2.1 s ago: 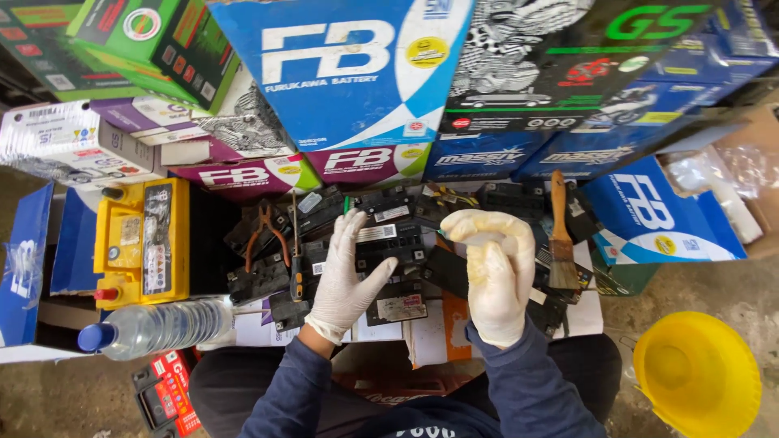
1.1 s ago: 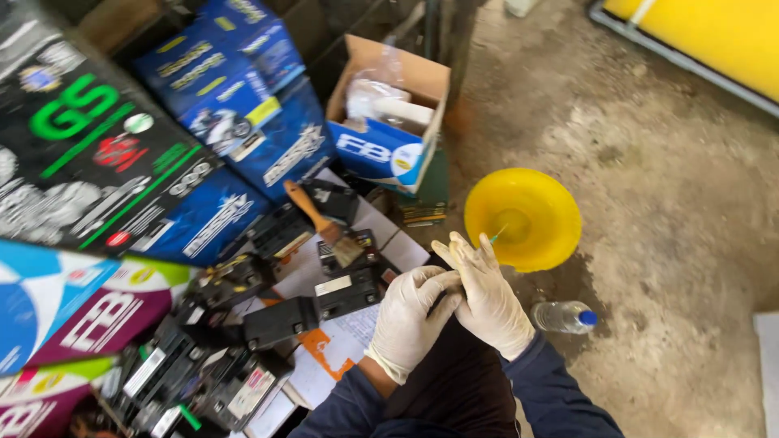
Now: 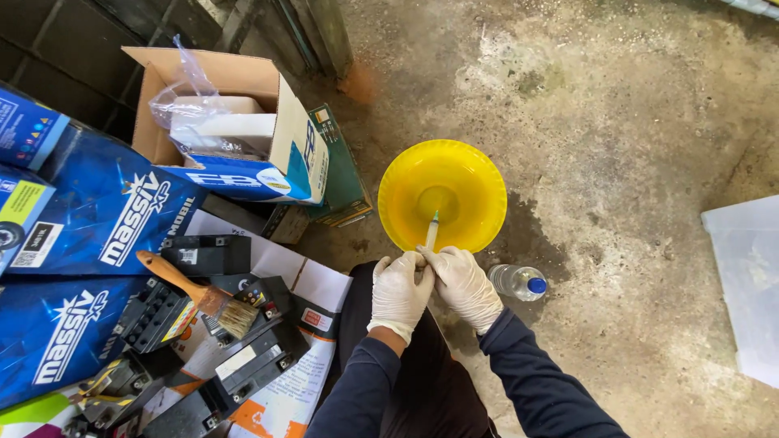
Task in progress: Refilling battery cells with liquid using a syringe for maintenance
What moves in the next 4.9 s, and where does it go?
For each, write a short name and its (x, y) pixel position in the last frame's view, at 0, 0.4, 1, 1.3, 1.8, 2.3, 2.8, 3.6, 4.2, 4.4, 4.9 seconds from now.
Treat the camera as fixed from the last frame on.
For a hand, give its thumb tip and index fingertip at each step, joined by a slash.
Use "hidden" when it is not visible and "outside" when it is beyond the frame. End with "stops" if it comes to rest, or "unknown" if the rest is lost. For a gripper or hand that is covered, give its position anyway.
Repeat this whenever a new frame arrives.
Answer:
clear plastic syringe with green needle hub: (430, 242) (430, 241) (427, 228) (423, 225) (423, 226) (426, 224) (428, 218) stops
left hand: (431, 266)/(424, 267) (427, 259)/(418, 264) (424, 247)/(419, 245) (420, 245)/(415, 241) (421, 245)/(414, 237) (422, 237)/(419, 237) (425, 240)/(422, 238) (424, 243)/(420, 241) (424, 244)/(419, 246) stops
right hand: (434, 267)/(421, 252) (434, 265)/(425, 257) (431, 252)/(426, 241) (427, 248)/(423, 238) (427, 250)/(425, 245) (429, 242)/(425, 237) (429, 238)/(426, 227) (432, 235)/(426, 219) stops

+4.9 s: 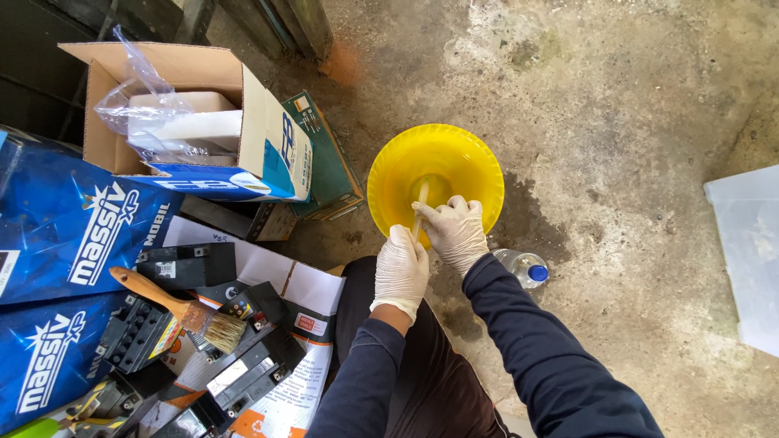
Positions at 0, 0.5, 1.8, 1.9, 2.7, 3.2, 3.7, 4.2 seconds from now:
left hand: (414, 243)/(410, 245) (409, 247)/(406, 252) (408, 255)/(404, 265) stops

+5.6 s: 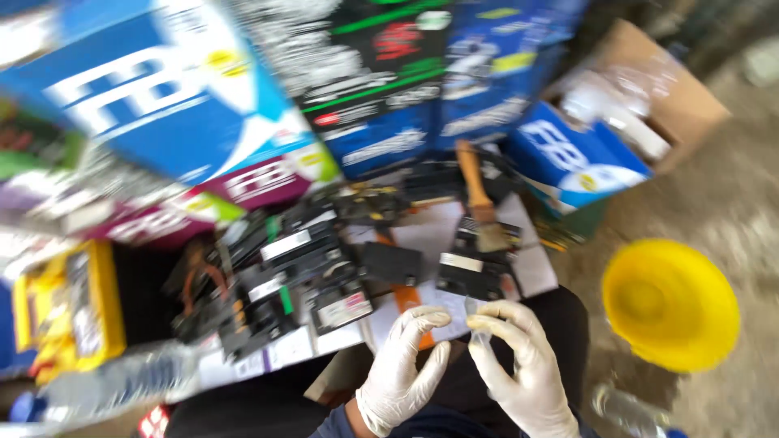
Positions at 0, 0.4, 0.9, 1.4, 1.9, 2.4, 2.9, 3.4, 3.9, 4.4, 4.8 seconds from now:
clear plastic syringe with green needle hub: (472, 321) (412, 337) (419, 341) (375, 304) (369, 227) (341, 163) (334, 165) (329, 169) (314, 176) (332, 190) (339, 198)
left hand: (444, 346)/(445, 318) (394, 352)/(384, 329) (393, 370)/(386, 351) (349, 338)/(340, 318) (309, 333)/(291, 309) (309, 278)/(287, 224) (308, 276)/(295, 204) (309, 278)/(292, 207) (313, 275)/(295, 208) (320, 245)/(318, 219) (320, 236)/(321, 220)
right hand: (475, 339)/(471, 322) (403, 350)/(393, 338) (402, 366)/(403, 317) (369, 320)/(353, 297) (363, 243)/(339, 232) (342, 182)/(338, 173) (342, 144)/(344, 180) (334, 152)/(338, 185) (349, 144)/(325, 191) (327, 164)/(315, 207) (322, 191)/(314, 185)

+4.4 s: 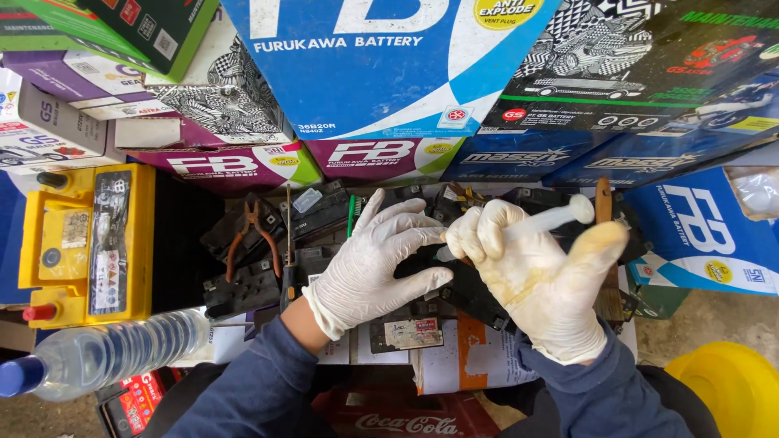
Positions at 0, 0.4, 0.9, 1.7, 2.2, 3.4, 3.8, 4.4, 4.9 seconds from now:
clear plastic syringe with green needle hub: (517, 231) (507, 238) (514, 247) (524, 261) (532, 258) (530, 260) stops
left hand: (447, 280)/(448, 243) (447, 266)/(451, 246) (440, 264)/(452, 245) (391, 306)/(409, 222) stops
right hand: (612, 232)/(502, 254) (534, 244)/(473, 207) (595, 229)/(476, 229) (611, 238)/(479, 248) (623, 239)/(485, 251) (627, 240)/(497, 250) (624, 242)/(495, 250) (627, 244)/(497, 251) (625, 251)/(497, 250)

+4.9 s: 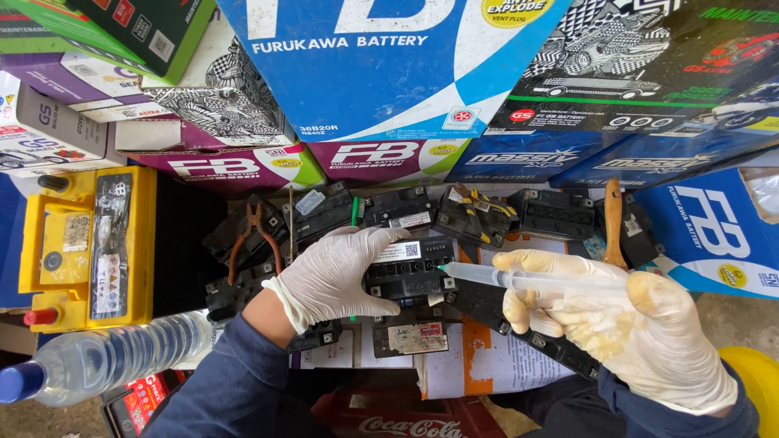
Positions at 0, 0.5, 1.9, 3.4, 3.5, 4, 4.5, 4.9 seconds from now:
right hand: (639, 273)/(501, 264) (629, 281)/(495, 267) (629, 282)/(494, 272) (616, 269)/(499, 267) (618, 268)/(500, 267) (615, 270)/(499, 268) (607, 265)/(498, 265) (598, 267)/(498, 265)

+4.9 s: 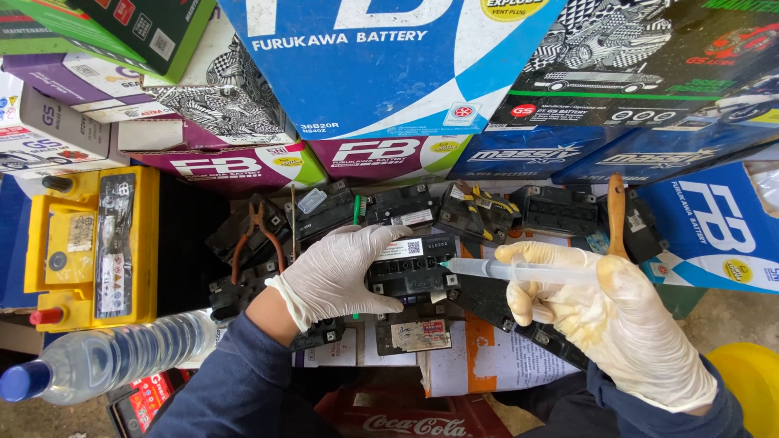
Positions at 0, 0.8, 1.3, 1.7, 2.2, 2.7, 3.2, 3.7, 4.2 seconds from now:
clear plastic syringe with green needle hub: (523, 271) (519, 273) (517, 271) (516, 272) (513, 272) (510, 272) stops
right hand: (604, 257)/(502, 258) (595, 254)/(502, 259) (589, 260)/(504, 259) (585, 257)/(503, 259) (582, 257)/(502, 259) (581, 251)/(502, 260) (578, 259)/(502, 260) (573, 259)/(501, 261) (567, 256)/(498, 260)

